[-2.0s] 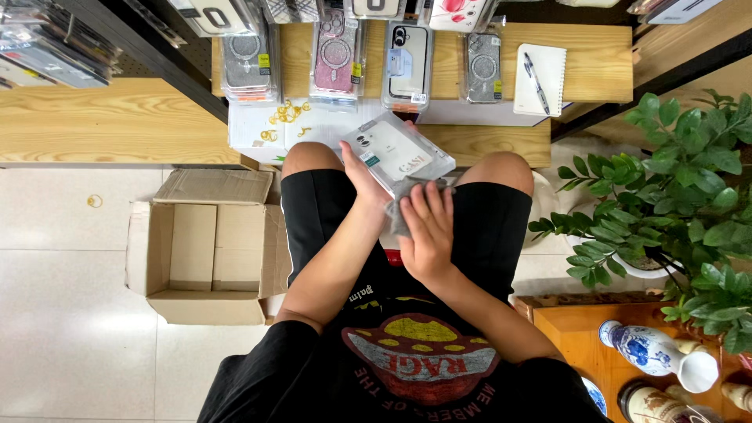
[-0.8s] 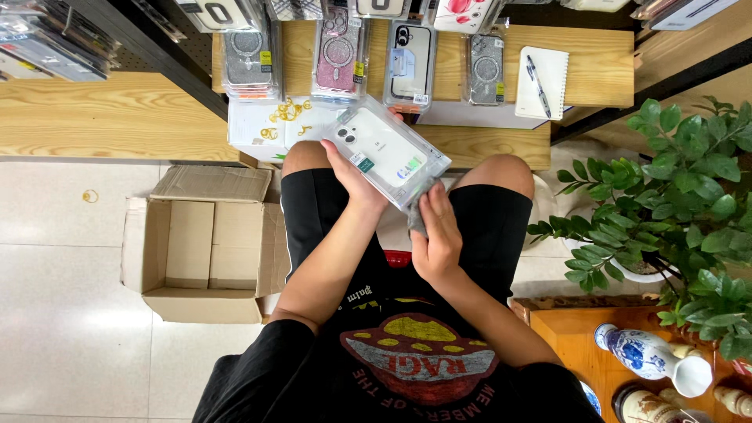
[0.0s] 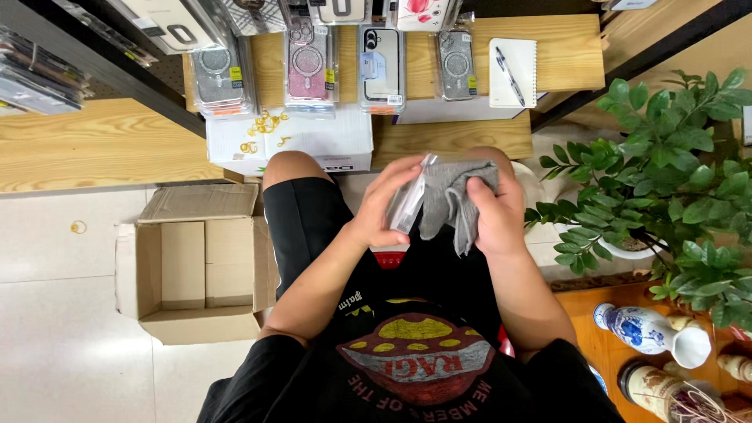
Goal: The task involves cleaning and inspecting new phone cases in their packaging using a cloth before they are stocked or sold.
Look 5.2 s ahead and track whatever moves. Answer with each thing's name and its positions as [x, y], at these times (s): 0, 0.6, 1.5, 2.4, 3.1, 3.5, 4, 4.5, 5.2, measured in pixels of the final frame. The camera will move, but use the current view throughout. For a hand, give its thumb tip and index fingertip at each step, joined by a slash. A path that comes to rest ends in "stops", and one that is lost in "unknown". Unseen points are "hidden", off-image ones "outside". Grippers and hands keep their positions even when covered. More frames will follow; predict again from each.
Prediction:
white phone case in clear box: [414, 195] [419, 216] [412, 213] [409, 197] [404, 187] [401, 184] [397, 178] stops
grey cleaning cloth: [454, 197] [451, 176] [444, 176] [445, 190] [443, 192] [442, 199] [433, 207] [441, 212] [439, 219]
left hand: [410, 250]/[421, 167] [424, 263]/[426, 192] [422, 263]/[417, 189] [432, 234]/[406, 167] [431, 215]/[395, 154] [429, 204]/[392, 153] [429, 195]/[391, 148] [433, 201]/[398, 158] [425, 191]/[387, 151]
right hand: [462, 179]/[458, 171] [432, 167]/[449, 154] [428, 167]/[445, 160] [427, 181]/[440, 180] [429, 182]/[440, 182] [424, 188]/[438, 186] [422, 194]/[433, 191] [427, 199]/[438, 195] [427, 205]/[437, 203]

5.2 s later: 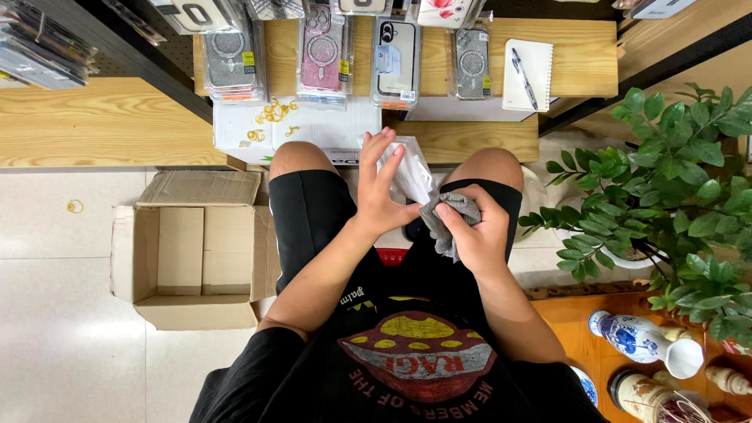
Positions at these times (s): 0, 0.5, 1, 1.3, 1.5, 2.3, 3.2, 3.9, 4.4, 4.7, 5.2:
white phone case in clear box: [409, 172] [402, 171] [399, 168] [397, 169] [397, 169] [406, 186] [384, 166] [389, 162] stops
grey cleaning cloth: [450, 219] [455, 194] [450, 192] [444, 185] [444, 185] [482, 147] [389, 212] [415, 241] stops
left hand: [437, 190]/[404, 147] [438, 195]/[425, 162] [437, 193]/[415, 152] [435, 196]/[420, 155] [438, 194]/[420, 156] [379, 148]/[429, 148] [337, 133]/[403, 124] [330, 111]/[417, 110] [343, 109]/[414, 111] [350, 108]/[410, 110] [350, 118]/[401, 123]
right hand: [439, 204]/[449, 202] [443, 178]/[453, 180] [441, 176]/[449, 179] [444, 167]/[442, 168] [445, 168]/[442, 170] [510, 149]/[493, 151] [367, 253]/[357, 225] [415, 214]/[405, 210] [406, 214]/[403, 201] [403, 221]/[404, 200] [422, 222]/[411, 214]

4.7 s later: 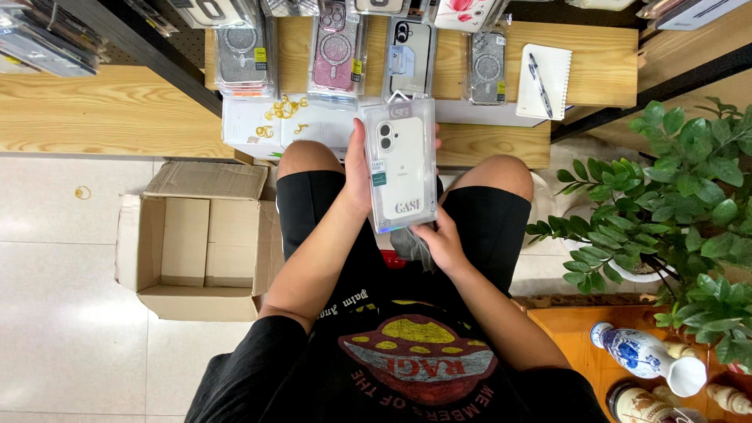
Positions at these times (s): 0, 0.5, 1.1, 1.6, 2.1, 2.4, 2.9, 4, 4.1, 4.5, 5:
white phone case in clear box: [401, 165] [401, 166] [476, 95] [487, 59] stops
grey cleaning cloth: [412, 244] [417, 248] [475, 182] [490, 128] [480, 136] [444, 152] [410, 148] [435, 147] [433, 146] stops
left hand: [362, 111]/[423, 114] [361, 120]/[412, 126] [387, 126]/[408, 122] [422, 154]/[421, 144] [429, 167]/[425, 156] [427, 147]/[415, 133] [406, 141]/[396, 139] [395, 90]/[383, 103] [394, 92]/[382, 101] [391, 98]/[384, 98] [406, 97]/[398, 103]
right hand: [409, 225]/[411, 204] [429, 227]/[418, 218] [492, 144]/[487, 148] [508, 86]/[502, 100] [481, 87]/[492, 108] [440, 123]/[441, 116] [446, 119]/[421, 121] [433, 133]/[441, 129] [432, 133]/[440, 128] [430, 134]/[437, 127] [424, 137]/[432, 130]

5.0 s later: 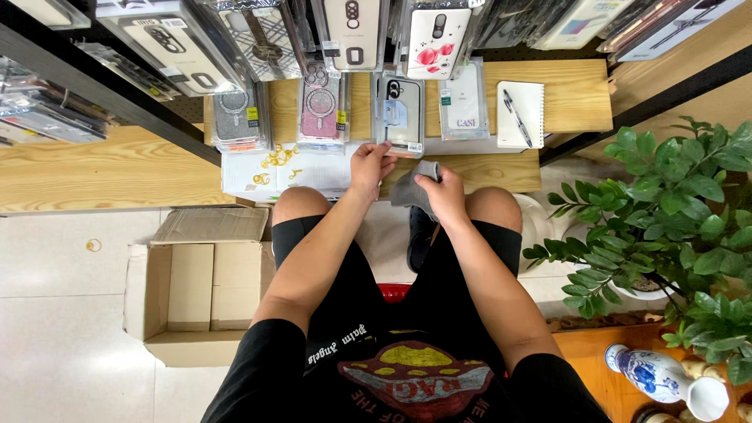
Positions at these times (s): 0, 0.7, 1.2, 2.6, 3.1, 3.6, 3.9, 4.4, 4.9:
black-rimmed phone case in clear blister pack: [399, 113] [413, 140] [407, 161] [397, 190] [400, 190] [393, 185] [401, 182] [401, 185] [397, 192]
left hand: [390, 142]/[383, 148] [407, 198]/[403, 177] [400, 218]/[395, 182] [401, 222]/[393, 167] [405, 234]/[396, 170] [372, 201]/[396, 179] [367, 185]/[387, 173] stops
right hand: [411, 177]/[418, 170] [409, 189]/[415, 182] [408, 193]/[414, 191] [405, 196]/[414, 180] [406, 196]/[411, 186] [401, 193]/[407, 197] [406, 193]/[410, 197] [404, 191]/[409, 193] [399, 192]/[407, 188]

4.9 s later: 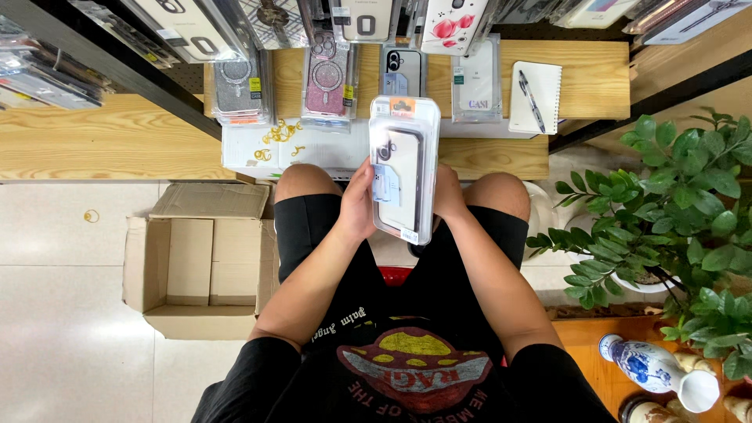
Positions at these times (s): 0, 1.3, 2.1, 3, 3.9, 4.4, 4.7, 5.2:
grey cleaning cloth: hidden hidden hidden hidden [423, 171] [445, 155] [459, 155] [406, 182]
black-rimmed phone case in clear blister pack: [403, 170] [426, 178] [403, 184] [405, 171] [376, 182] [397, 174] [391, 173] [401, 191]
left hand: [372, 166]/[390, 147] [392, 194]/[400, 183] [387, 184]/[393, 161] [388, 175]/[389, 148] [373, 174]/[405, 159] [383, 166]/[386, 145] [377, 165]/[407, 156] [369, 172]/[409, 162]
right hand: [404, 172]/[412, 168] [426, 184]/[422, 168] [420, 177]/[418, 185] [415, 170]/[415, 176] [415, 178]/[418, 182] [437, 154]/[435, 154] [470, 154]/[472, 152] [400, 220]/[387, 195]

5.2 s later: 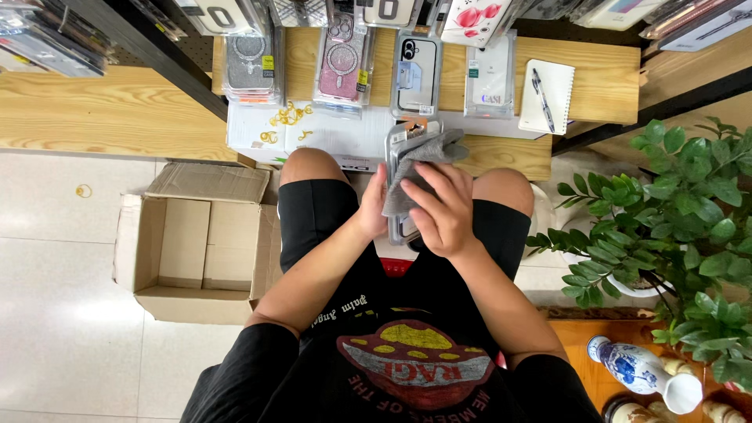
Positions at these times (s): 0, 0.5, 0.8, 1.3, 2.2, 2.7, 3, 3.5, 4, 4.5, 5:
grey cleaning cloth: [421, 170] [412, 182] [419, 196] [418, 182] [413, 178] [421, 167] [423, 172] [416, 203] [430, 201] [439, 201] [434, 208]
black-rimmed phone case in clear blister pack: [410, 181] [408, 175] [412, 182] [412, 189] [410, 182] [412, 182] [408, 180] [398, 168] [425, 195] [432, 194] [431, 196]
left hand: [380, 160]/[420, 152] [394, 171]/[428, 154] [382, 154]/[425, 153] [391, 163]/[422, 157] [400, 173]/[415, 141] [431, 178]/[434, 152] [395, 163]/[422, 147] [363, 159]/[412, 136] [404, 241]/[437, 167] [409, 247]/[438, 178] [410, 244]/[440, 176]
right hand: [413, 209]/[401, 182] [393, 193]/[414, 153] [382, 238]/[383, 204] [389, 210]/[393, 176] [408, 194]/[405, 163] [395, 206]/[401, 176] [384, 214]/[388, 181] [381, 244]/[376, 218] [414, 227]/[435, 193] [444, 209]/[442, 192] [433, 228]/[430, 210]

